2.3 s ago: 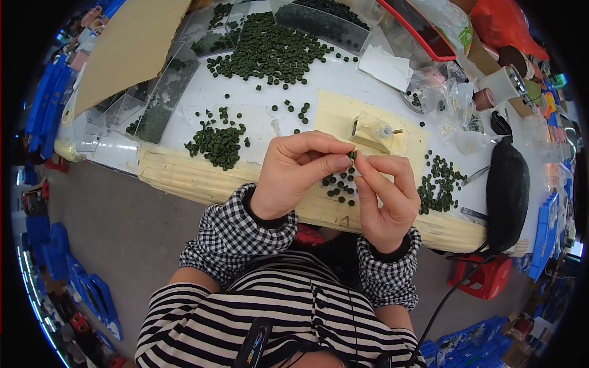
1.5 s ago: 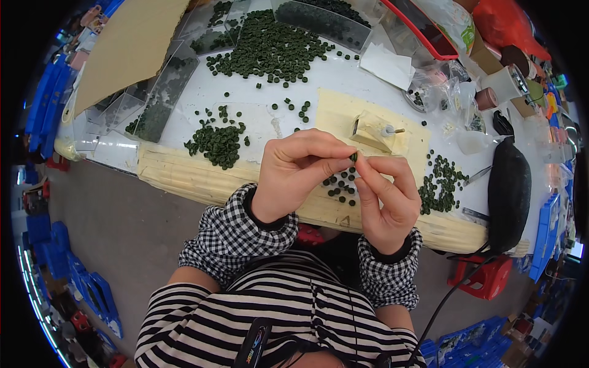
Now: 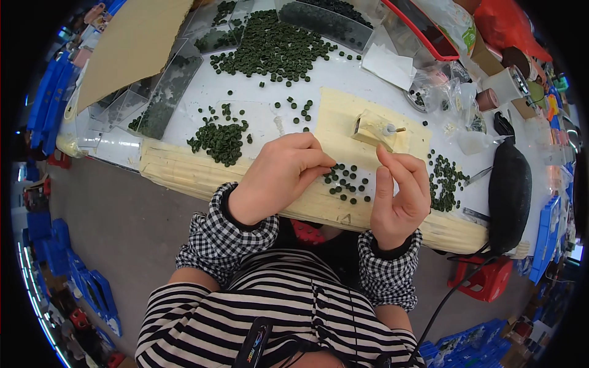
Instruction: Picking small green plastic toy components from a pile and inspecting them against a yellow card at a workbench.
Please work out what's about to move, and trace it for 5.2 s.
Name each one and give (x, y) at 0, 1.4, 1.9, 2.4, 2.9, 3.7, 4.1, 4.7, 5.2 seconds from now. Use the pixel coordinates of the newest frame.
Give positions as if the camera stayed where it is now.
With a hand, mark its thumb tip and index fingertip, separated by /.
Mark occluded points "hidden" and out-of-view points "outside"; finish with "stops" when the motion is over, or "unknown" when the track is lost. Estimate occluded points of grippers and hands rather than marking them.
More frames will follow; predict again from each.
thin needle applicator with wooden handle: (398, 130) (384, 159) (375, 157) (409, 132) (398, 129) stops
small green plastic wheel: hidden (351, 157) (350, 157) (349, 152) (344, 147) (339, 140) (336, 137) (326, 128) (318, 121)
left hand: (324, 169)/(330, 160) (334, 150)/(356, 148) (336, 149)/(355, 146) (336, 150)/(352, 141) (333, 153)/(339, 140) (329, 146)/(335, 131) (323, 142)/(331, 128) (312, 133)/(323, 117) (303, 126)/(313, 109)

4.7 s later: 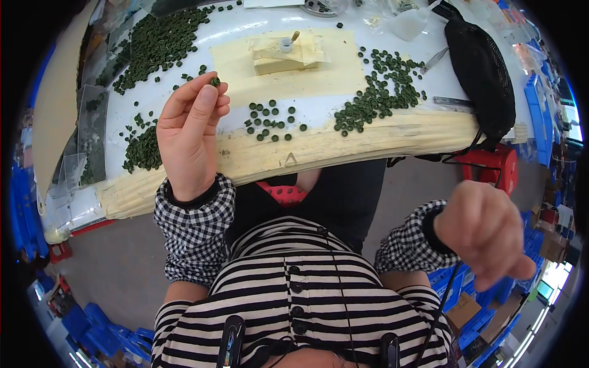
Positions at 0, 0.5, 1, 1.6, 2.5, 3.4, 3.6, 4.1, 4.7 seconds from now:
small green plastic wheel: (214, 82) (209, 81) (209, 77) (220, 90) (273, 95) (272, 102) (274, 99) (273, 101) (274, 106)
left hand: (201, 96)/(207, 75) (194, 94)/(200, 73) (194, 90)/(201, 71) (211, 100)/(216, 84) (262, 109)/(264, 89) (263, 114)/(267, 98) (264, 113)/(266, 97) (263, 113)/(265, 97) (265, 116)/(267, 103)
right hand: (525, 271)/(478, 286) (321, 195)/(321, 179) (294, 215)/(288, 205) (321, 193)/(320, 186) (288, 117)/(275, 89) (286, 123)/(269, 98) (285, 122)/(272, 93) (286, 120)/(273, 91) (283, 128)/(269, 104)

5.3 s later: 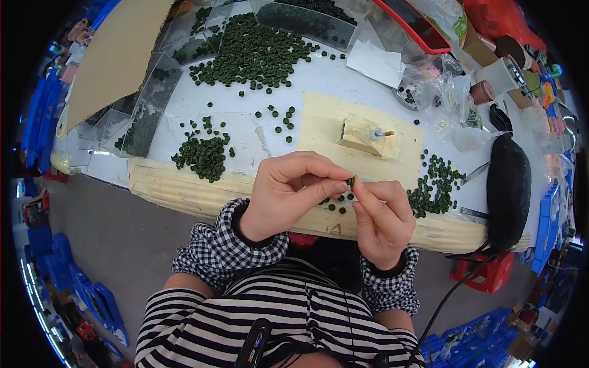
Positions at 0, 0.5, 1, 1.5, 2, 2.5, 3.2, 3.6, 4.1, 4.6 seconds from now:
thin needle applicator with wooden handle: (387, 133) (387, 133) (387, 133) (387, 133) (387, 133) (387, 133) (399, 137) (377, 162) (366, 159) (393, 150)
small green plastic wheel: (351, 181) (350, 180) (351, 180) (342, 173) hidden hidden hidden hidden hidden hidden
left hand: (338, 189)/(346, 176) (336, 187)/(344, 173) (334, 187)/(345, 174) (323, 174)/(332, 164) (286, 154)/(293, 144) (312, 182)/(317, 171) (320, 152)/(342, 147) (323, 156)/(341, 145) stops
right hand: (350, 199)/(354, 177) (350, 199)/(354, 177) (350, 198)/(353, 177) (352, 195)/(356, 174) (365, 191)/(368, 170) (376, 183)/(382, 166) (408, 140)/(414, 131) (395, 160)/(394, 153) (382, 157)/(381, 151) (407, 152)/(407, 148)

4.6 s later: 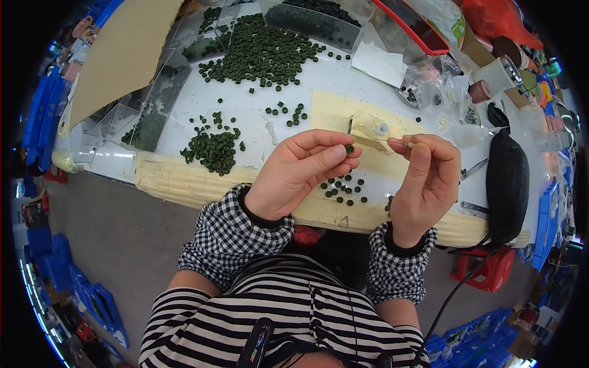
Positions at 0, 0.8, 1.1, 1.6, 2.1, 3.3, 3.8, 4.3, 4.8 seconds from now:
thin needle applicator with wooden handle: (398, 142) (390, 129) stops
small green plastic wheel: (349, 148) (346, 150) (347, 151) (348, 154) (350, 159) (353, 160) (352, 158) (304, 126) (304, 126)
left hand: (334, 150)/(348, 138) (336, 156)/(340, 133) (335, 159)/(341, 141) (338, 163)/(345, 149) (339, 167)/(347, 153) (340, 168)/(349, 154) (336, 163)/(347, 150) (310, 159)/(313, 149) (319, 178)/(322, 166)
right hand: (411, 144)/(410, 141) (359, 172)/(360, 148) (351, 177)/(354, 149) (351, 178)/(353, 152) (355, 179)/(353, 157) (357, 181)/(358, 159) (357, 180)/(359, 156) (377, 165)/(381, 145) (407, 145)/(410, 135)

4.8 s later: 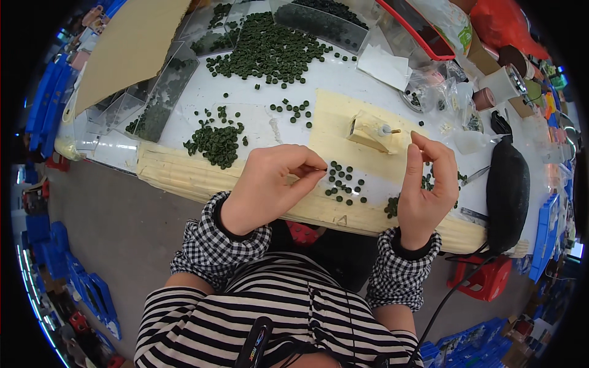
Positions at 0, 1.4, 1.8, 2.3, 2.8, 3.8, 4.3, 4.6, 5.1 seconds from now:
thin needle applicator with wooden handle: (393, 131) (371, 148) (401, 130) (393, 131) stops
left hand: (320, 177)/(323, 165) (331, 143)/(353, 143) (332, 146)/(347, 136) (334, 151)/(338, 136) (335, 157)/(344, 141) (337, 163)/(346, 146) unknown
right hand: (410, 148)/(413, 138) (383, 145)/(380, 138) (413, 134)/(415, 132) (397, 137)/(404, 120) (352, 173)/(354, 147) (351, 177)/(353, 151) stops

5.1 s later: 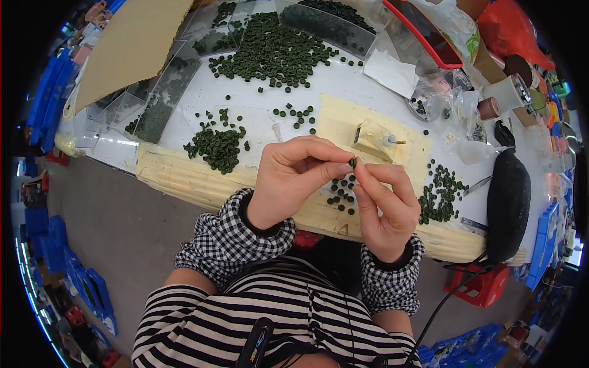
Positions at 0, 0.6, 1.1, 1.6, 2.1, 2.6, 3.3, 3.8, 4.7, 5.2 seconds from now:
thin needle applicator with wooden handle: (399, 142) (399, 142) (399, 142) (398, 142) (381, 168) (378, 164) (395, 138) (397, 144) stops
small green plastic wheel: (352, 162) (315, 138) (315, 138) (316, 137) (316, 137) (316, 137) hidden hidden hidden hidden
small green plastic wheel: hidden (337, 173) (344, 164) (351, 154) (352, 164) (352, 164) (349, 157) (351, 159) stops
left hand: (341, 171)/(349, 156) (306, 142)/(314, 133) (330, 174)/(340, 163) (335, 151)/(352, 145) (336, 156)/(358, 160) (335, 155)/(357, 158) (340, 162)/(350, 146) (339, 166)/(343, 150) (340, 172)/(348, 159) (339, 171)/(348, 153)
right hand: (353, 186)/(355, 162) (376, 176)/(383, 154) (395, 169)/(401, 151) (408, 147)/(413, 141) (399, 162)/(396, 154) (391, 159)/(389, 153) (402, 140)/(409, 137) (362, 182)/(366, 160) (351, 187)/(353, 164) (352, 187)/(356, 164)

